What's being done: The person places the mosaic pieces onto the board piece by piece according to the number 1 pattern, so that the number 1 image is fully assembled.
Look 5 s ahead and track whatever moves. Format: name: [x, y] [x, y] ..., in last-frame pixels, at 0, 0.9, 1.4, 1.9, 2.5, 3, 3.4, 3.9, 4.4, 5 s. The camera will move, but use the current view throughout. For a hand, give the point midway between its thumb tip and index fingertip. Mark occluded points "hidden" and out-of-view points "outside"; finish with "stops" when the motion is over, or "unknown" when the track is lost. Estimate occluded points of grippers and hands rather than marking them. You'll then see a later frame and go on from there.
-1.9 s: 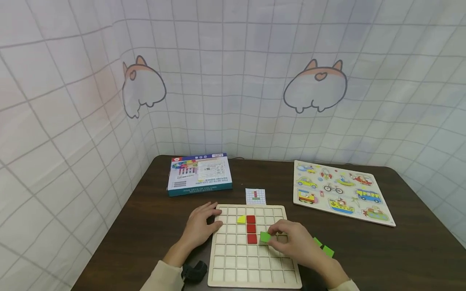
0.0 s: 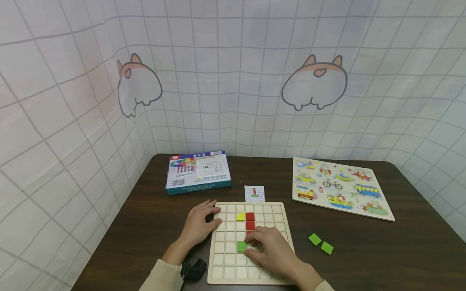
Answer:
green square mosaic tile: [315, 239] [315, 239] [315, 239] [315, 239] [315, 239] [315, 240] [314, 240] [313, 238] [312, 231] [311, 230]
right hand: [243, 244] [244, 241] [265, 223] [292, 214] [310, 217] [308, 226] [310, 231] [307, 233] [307, 227] [309, 228]

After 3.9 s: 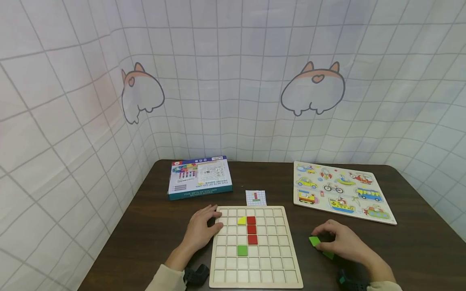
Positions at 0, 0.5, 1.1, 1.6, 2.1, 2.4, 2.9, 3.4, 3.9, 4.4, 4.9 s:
green square mosaic tile: [315, 241] [314, 234] [313, 234] [310, 232] [305, 230] [293, 232] [276, 239] [264, 246] [257, 250] stops
right hand: [309, 236] [309, 231] [310, 232] [308, 231] [302, 227] [291, 230] [276, 237] [263, 244] [258, 247] [254, 247] [254, 247]

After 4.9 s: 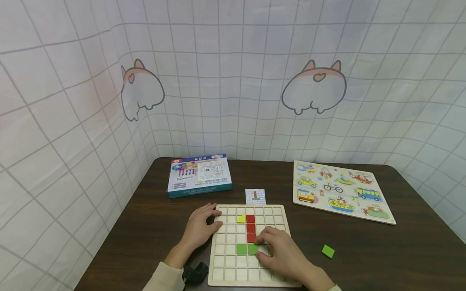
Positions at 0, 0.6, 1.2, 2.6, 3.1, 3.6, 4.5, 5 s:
green square mosaic tile: [328, 251] [328, 251] [328, 251] [328, 251] [328, 252] [324, 242] [315, 235] [305, 233]
right hand: [253, 245] [253, 245] [267, 234] [323, 239] [327, 245] [321, 240] [309, 231] [300, 229]

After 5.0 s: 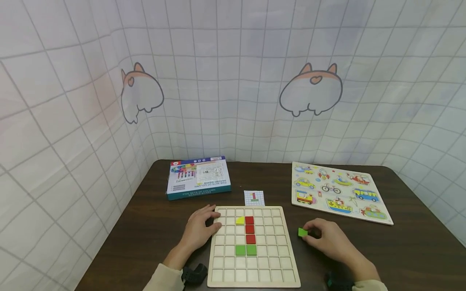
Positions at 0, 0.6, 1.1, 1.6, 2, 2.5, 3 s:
green square mosaic tile: [303, 233] [286, 235] [274, 242] [267, 249] [264, 250] stops
right hand: [299, 230] [283, 232] [271, 240] [264, 247] [261, 248] stops

